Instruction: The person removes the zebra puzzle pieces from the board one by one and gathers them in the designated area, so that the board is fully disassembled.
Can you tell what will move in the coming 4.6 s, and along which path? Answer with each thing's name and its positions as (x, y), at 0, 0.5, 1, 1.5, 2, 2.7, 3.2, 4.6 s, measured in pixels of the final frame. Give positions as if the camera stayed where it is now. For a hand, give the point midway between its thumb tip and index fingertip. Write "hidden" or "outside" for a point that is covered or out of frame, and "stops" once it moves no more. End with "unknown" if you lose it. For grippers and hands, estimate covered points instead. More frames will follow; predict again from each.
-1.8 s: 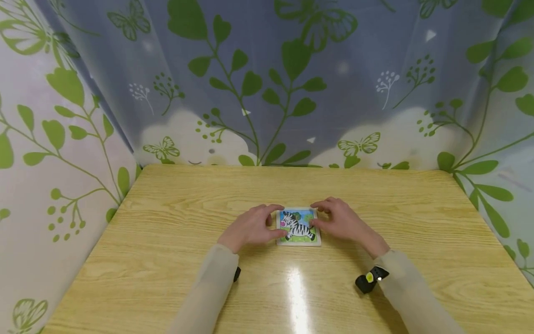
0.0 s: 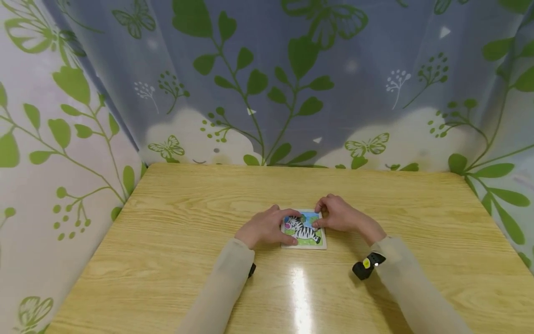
blue and green corner puzzle piece: (314, 218) (313, 217) (314, 216) (323, 214) (343, 207) (358, 203) stops
right hand: (312, 217) (312, 216) (313, 215) (324, 209) (343, 205) (357, 201) (356, 201) (315, 227)

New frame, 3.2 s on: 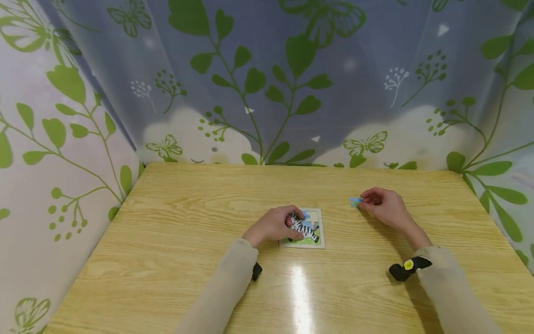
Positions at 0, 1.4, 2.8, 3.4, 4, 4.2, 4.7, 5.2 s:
zebra tail puzzle piece: (314, 227) (314, 227) (314, 227) (314, 226) (313, 225) (313, 225) (318, 226) (346, 216)
right hand: (355, 199) (314, 226) (314, 226) (314, 225) (316, 221) (315, 220) (321, 217) (350, 210)

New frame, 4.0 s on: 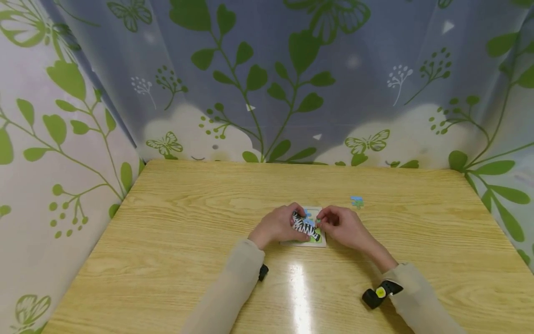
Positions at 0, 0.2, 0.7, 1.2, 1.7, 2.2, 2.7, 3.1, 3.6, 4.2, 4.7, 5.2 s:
zebra tail puzzle piece: (314, 224) (314, 224) (319, 224) (347, 215) (367, 207) (374, 204) stops
right hand: (317, 219) (316, 218) (322, 215) (351, 209) (369, 201) (375, 197) (375, 194) (361, 203) (341, 217) (321, 226) (314, 231) (313, 231)

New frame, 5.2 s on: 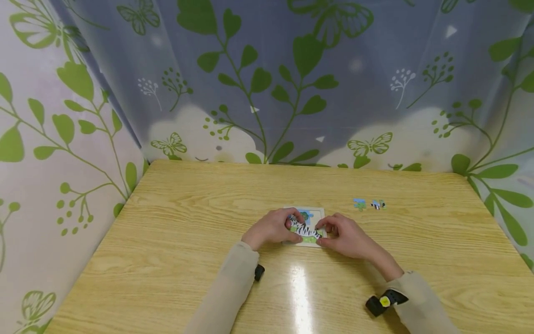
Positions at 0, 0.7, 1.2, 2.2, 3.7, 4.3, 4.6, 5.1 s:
zebra hind hoof puzzle piece: (319, 236) (318, 235) (319, 233) (363, 216) (398, 205) stops
left hand: (301, 228) (301, 228) (301, 228) (300, 229) (300, 229) (300, 229) (300, 229) (296, 217)
right hand: (315, 232) (316, 231) (320, 227) (361, 209) (395, 197) (395, 196) (385, 198) (359, 202)

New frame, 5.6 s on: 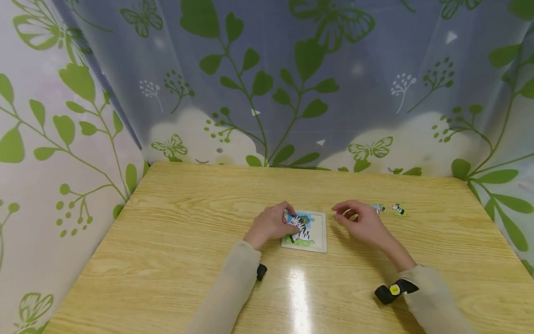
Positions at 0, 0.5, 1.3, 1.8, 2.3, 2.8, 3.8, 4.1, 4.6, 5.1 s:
sky and zebra mane puzzle piece: (305, 219) (305, 219) (305, 218) (305, 218) (304, 217) (305, 216) (337, 220) (348, 223) (361, 225) (362, 224)
left hand: (296, 220) (296, 218) (297, 219) (298, 219) (297, 219) (298, 219) (297, 224) (297, 231) stops
right hand: (331, 211) (315, 215) (311, 216) (312, 217) (311, 216) (312, 214) (341, 220) (352, 223) (363, 223) (365, 220)

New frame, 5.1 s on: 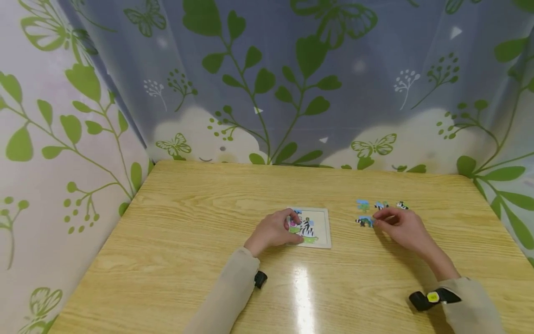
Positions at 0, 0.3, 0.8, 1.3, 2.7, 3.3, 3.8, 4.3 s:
right hand: (368, 218) (363, 216) (338, 217) (319, 217) (307, 221) (306, 221) (307, 218) (307, 216)

